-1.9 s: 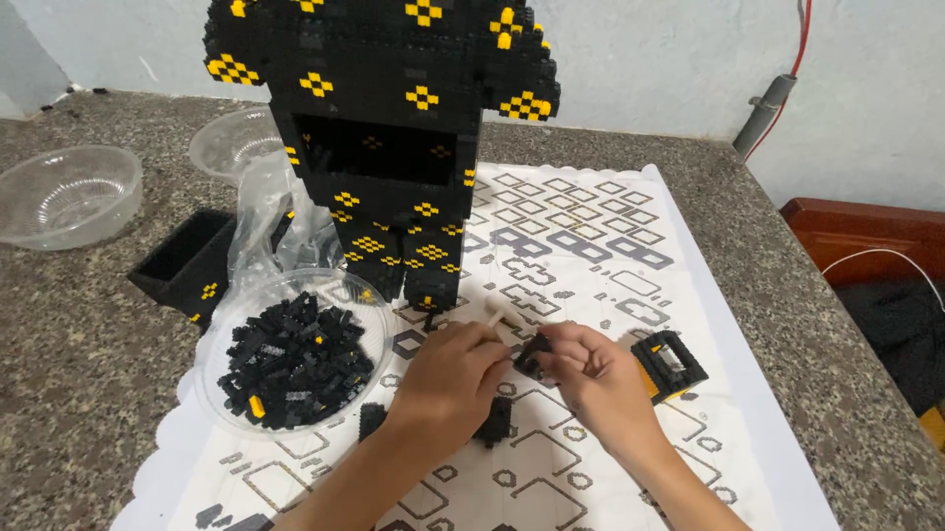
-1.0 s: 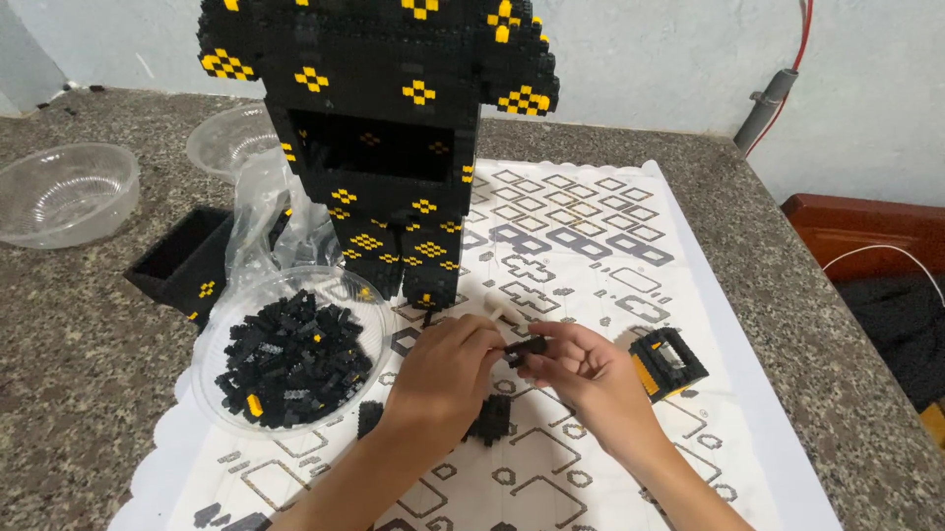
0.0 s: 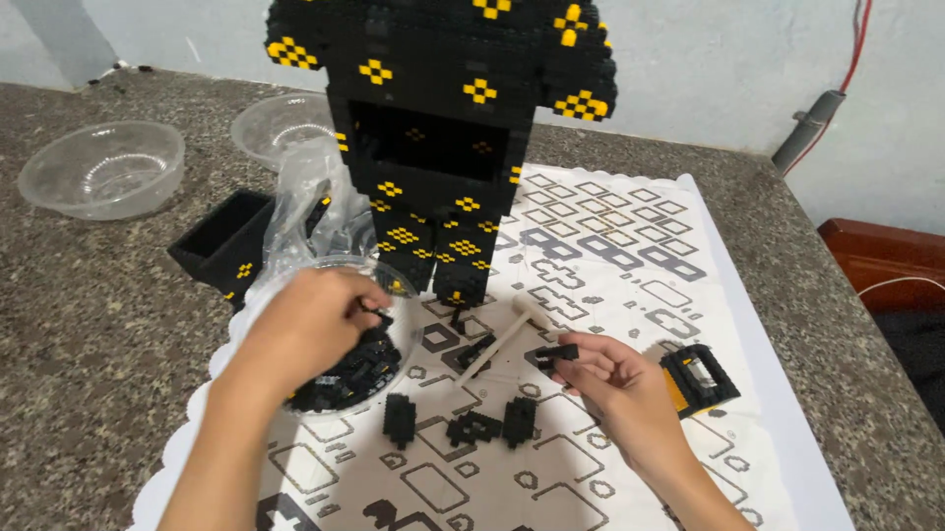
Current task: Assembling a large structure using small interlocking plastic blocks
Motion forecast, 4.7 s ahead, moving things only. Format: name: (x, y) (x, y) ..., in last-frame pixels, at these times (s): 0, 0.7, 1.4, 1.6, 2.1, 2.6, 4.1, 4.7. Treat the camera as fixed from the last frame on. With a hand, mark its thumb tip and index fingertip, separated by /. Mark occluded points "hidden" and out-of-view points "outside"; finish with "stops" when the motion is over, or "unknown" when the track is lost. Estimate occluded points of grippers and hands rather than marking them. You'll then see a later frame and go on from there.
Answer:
tiny black brick: (384, 317) (449, 326) (520, 336) (529, 344) (537, 353) hidden hidden hidden
left hand: (366, 319)/(386, 310) (381, 295)/(390, 305) (522, 344)/(530, 326) (526, 354)/(535, 336) (530, 357)/(535, 340) (531, 362)/(539, 342) stops
right hand: (559, 365)/(556, 338) (561, 366)/(557, 342) (576, 356)/(568, 344) (574, 361)/(560, 347) (575, 359)/(562, 349) (573, 361)/(560, 351) (570, 379)/(561, 359) (583, 370)/(567, 350)

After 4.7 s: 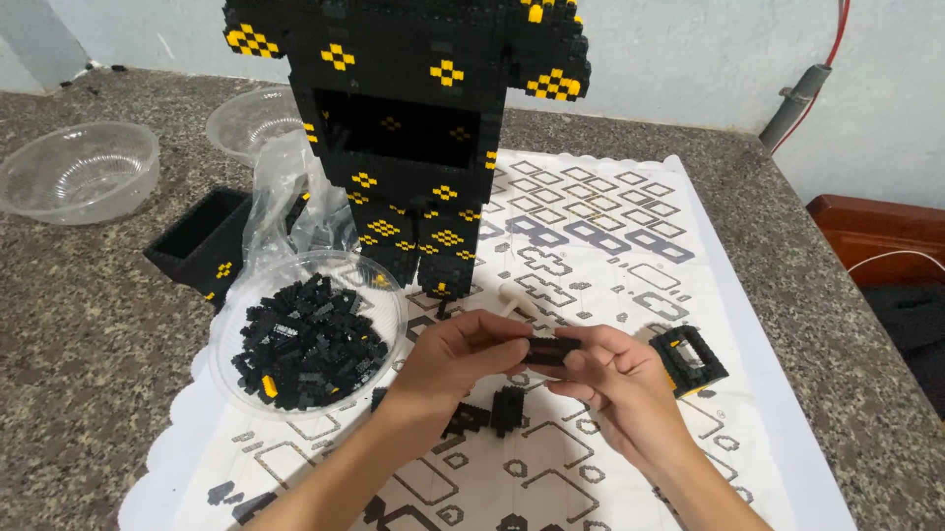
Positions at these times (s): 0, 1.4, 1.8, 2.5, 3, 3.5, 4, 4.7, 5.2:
small white plastic mallet: (509, 304) hidden (539, 332) (552, 327) (537, 333) (528, 316) (550, 324) (537, 322) (510, 310)
clear bowl of black bricks: (307, 336) (307, 336) (307, 336) (307, 336) (307, 336) (307, 336) (307, 336) (307, 336) (288, 333)
left hand: (521, 348)/(527, 334) (490, 339)/(499, 330) (517, 341)/(523, 328) (517, 351)/(547, 315) (494, 356)/(518, 329) (459, 385)/(513, 320) (507, 359)/(539, 320) (497, 342)/(526, 311) (479, 323)/(511, 299)
right hand: (568, 357)/(553, 337) (533, 368)/(559, 313) (556, 364)/(563, 303) (547, 367)/(550, 318) (546, 371)/(562, 311) stops

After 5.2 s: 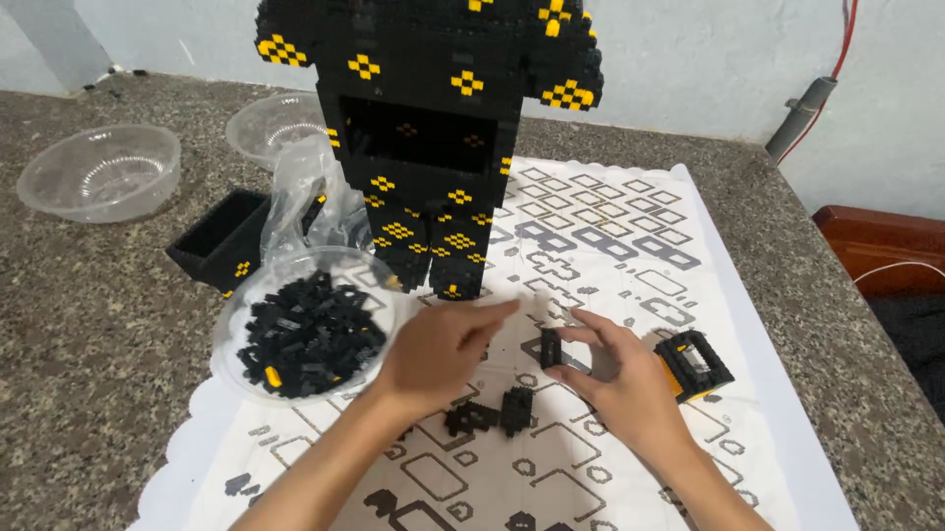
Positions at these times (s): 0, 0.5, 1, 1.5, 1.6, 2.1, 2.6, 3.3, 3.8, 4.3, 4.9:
black block frame piece: (551, 348) (555, 346) (556, 346) (540, 353) (540, 354) (544, 349) (548, 347) (527, 346) (509, 345) (509, 345) (548, 340)
small black block assembly: hidden (475, 347) (475, 347) (478, 341) (478, 341) (488, 323) (508, 336) (533, 341) (478, 299) (499, 329) (527, 343)
small white plastic mallet: (527, 307) (480, 295) (490, 300) (496, 293) stops
left hand: (492, 322)/(523, 299) (442, 314)/(473, 290) (471, 324)/(485, 302) (484, 350)/(480, 336) (484, 349)/(482, 333) (502, 333)/(489, 317) (518, 345)/(522, 322) (533, 347)/(539, 340) (481, 303)/(486, 301) (508, 335)/(504, 333) (536, 343)/(536, 332)
right hand: (555, 370)/(570, 313) (555, 370)/(568, 315) (553, 372)/(561, 321) (536, 379)/(547, 331) (535, 380)/(547, 330) (544, 377)/(552, 329) (553, 369)/(557, 326) (541, 375)/(538, 333) (509, 402)/(502, 363) (532, 375)/(523, 349) (544, 358)/(542, 331)

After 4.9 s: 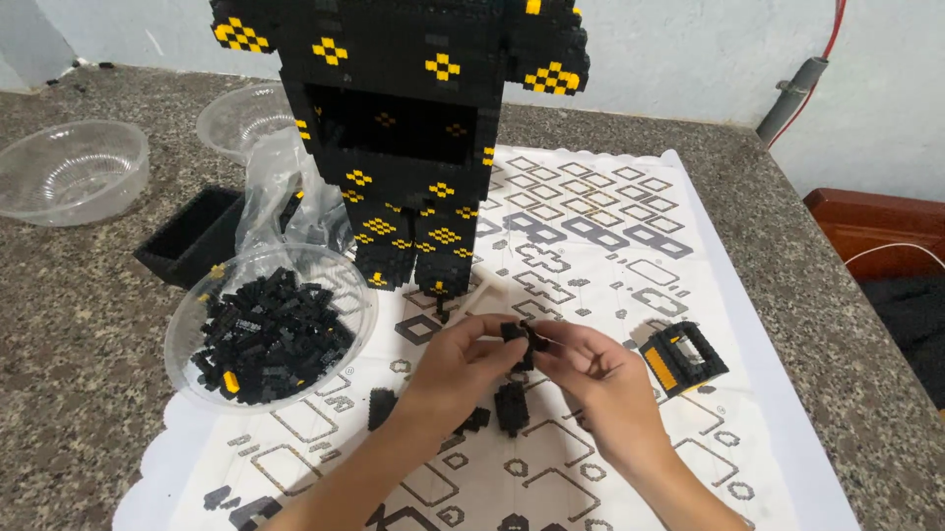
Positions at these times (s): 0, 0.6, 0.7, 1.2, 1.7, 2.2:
black block frame piece: (536, 341) (543, 330) (540, 329) (533, 330) (530, 335) (512, 355)
small black block assembly: (515, 342) (517, 337) (516, 338) (498, 330) (475, 329) (499, 325)
left hand: (524, 342)/(524, 330) (522, 337)/(529, 328) (520, 338)/(527, 326) (504, 327)/(505, 325) (483, 339)/(481, 312) (510, 332)/(508, 341)
right hand: (533, 358)/(531, 329) (539, 364)/(542, 323) (540, 366)/(541, 325) (535, 363)/(535, 328) (534, 368)/(535, 335) (518, 377)/(514, 360)

